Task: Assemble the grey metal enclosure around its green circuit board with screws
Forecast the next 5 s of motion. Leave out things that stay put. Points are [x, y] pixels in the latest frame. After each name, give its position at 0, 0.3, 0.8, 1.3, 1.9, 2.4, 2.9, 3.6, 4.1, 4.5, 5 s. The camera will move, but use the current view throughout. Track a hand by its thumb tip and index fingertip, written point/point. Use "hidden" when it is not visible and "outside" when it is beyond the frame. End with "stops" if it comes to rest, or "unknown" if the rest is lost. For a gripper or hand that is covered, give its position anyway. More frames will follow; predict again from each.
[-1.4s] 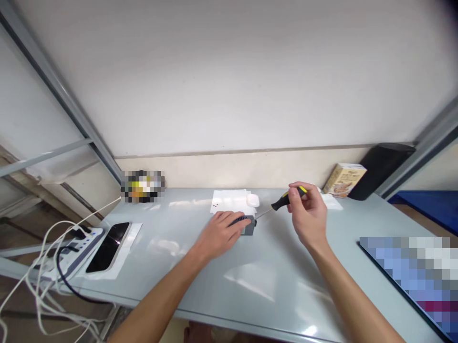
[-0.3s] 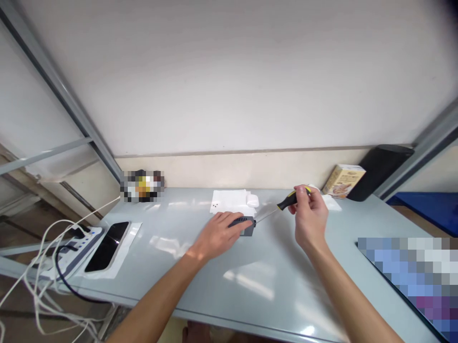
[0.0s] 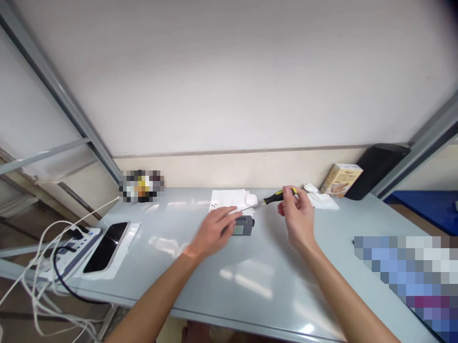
black and yellow screwdriver: [272, 198] [254, 200] [241, 204] stops
left hand: [231, 221]/[242, 214] [206, 204]/[213, 201] [207, 209]/[213, 204] [207, 210]/[213, 204] [206, 209]/[212, 204] [211, 208]/[212, 204] [213, 209]/[215, 209] stops
right hand: [285, 188]/[282, 191] [263, 197]/[264, 198] [246, 207]/[250, 205] [245, 208]/[248, 206] [245, 208]/[247, 206] [250, 204]/[252, 203] stops

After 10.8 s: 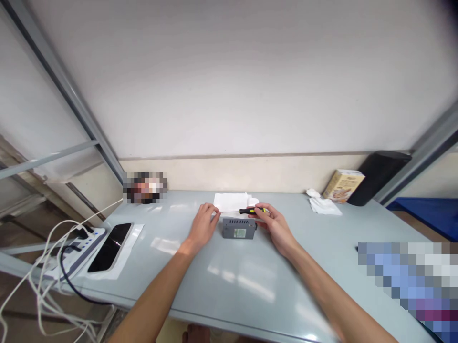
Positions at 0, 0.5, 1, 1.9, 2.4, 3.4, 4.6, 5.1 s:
black and yellow screwdriver: [245, 211] [245, 210] [245, 210] [248, 211] [248, 210] [253, 206] [284, 205] [261, 210]
left hand: [218, 213]/[219, 215] [218, 212]/[218, 215] [218, 212]/[219, 215] [220, 215]/[221, 217] [219, 214]/[221, 217] [221, 210]/[223, 213] [213, 210]/[222, 209] [222, 225]/[227, 224]
right hand: [255, 207]/[256, 207] [255, 207]/[256, 207] [255, 207]/[256, 207] [257, 206]/[258, 207] [258, 206]/[259, 207] [265, 202]/[263, 202] [297, 192]/[293, 193] [274, 199]/[271, 198]

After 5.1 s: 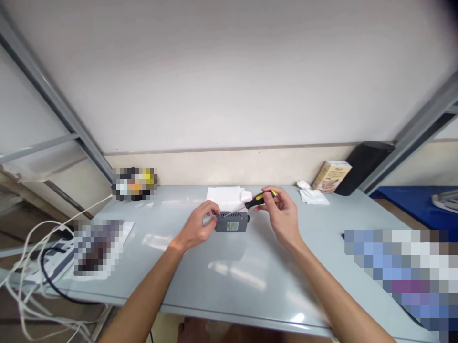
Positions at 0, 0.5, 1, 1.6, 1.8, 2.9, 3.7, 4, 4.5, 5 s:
black and yellow screwdriver: [253, 203] [248, 204] [246, 205] [244, 200] [234, 197] [260, 191] [265, 192] [264, 191] [262, 193] [254, 195]
left hand: [213, 219]/[219, 218] [214, 220]/[220, 221] [217, 219]/[219, 223] [216, 217]/[219, 223] [217, 217]/[219, 222] [221, 220]/[223, 223] [221, 212]/[219, 217] [224, 223]/[222, 217] [226, 239]/[228, 224] [221, 215]/[222, 226]
right hand: [265, 192]/[262, 191] [260, 195]/[258, 194] [258, 199]/[256, 195] [257, 194]/[257, 184] [243, 190]/[239, 178] [272, 179]/[268, 190] [275, 182]/[272, 193] [274, 181]/[272, 193] [272, 182]/[270, 193] [262, 186]/[260, 196]

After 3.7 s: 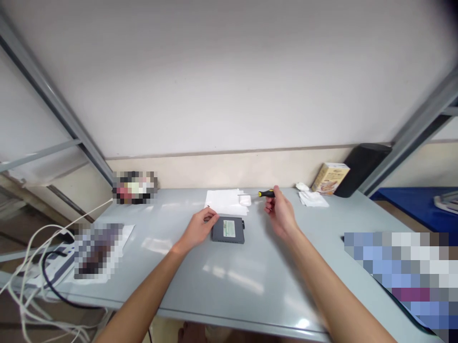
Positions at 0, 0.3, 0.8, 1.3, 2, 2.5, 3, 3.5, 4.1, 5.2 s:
black and yellow screwdriver: [263, 194] [263, 194] [261, 195] [253, 198] [231, 204] [233, 204] stops
left hand: [220, 215]/[218, 220] [223, 226]/[221, 220] [225, 242]/[227, 227] [219, 218]/[221, 230] [201, 204]/[207, 208] [206, 210]/[208, 207] stops
right hand: [273, 184]/[271, 196] [273, 184]/[270, 195] [270, 185]/[269, 195] [260, 189]/[259, 199] [237, 201]/[236, 201] [241, 197]/[239, 200] stops

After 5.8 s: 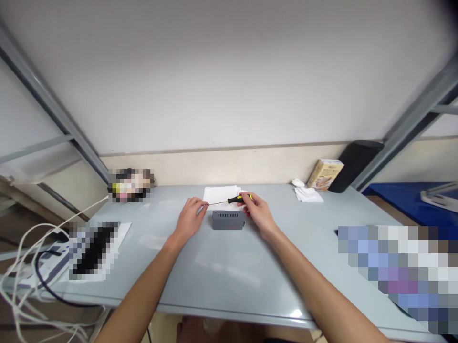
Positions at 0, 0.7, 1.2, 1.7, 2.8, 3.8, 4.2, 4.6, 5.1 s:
black and yellow screwdriver: [233, 200] [234, 199] [235, 198] [260, 191] [273, 197] [273, 197] [272, 198] [269, 195] [264, 194]
left hand: [206, 206]/[209, 207] [207, 206]/[210, 207] [207, 205]/[210, 201] [215, 214]/[221, 209] [225, 221]/[231, 214] [225, 220]/[233, 213] [226, 220]/[234, 213] [229, 220]/[237, 213] [234, 222]/[240, 211]
right hand: [241, 192]/[238, 195] [243, 191]/[239, 195] [243, 189]/[240, 194] [273, 177]/[267, 184] [283, 177]/[278, 187] [286, 177]/[280, 187] [284, 178]/[279, 188] [282, 178]/[276, 187] [272, 179]/[270, 179]

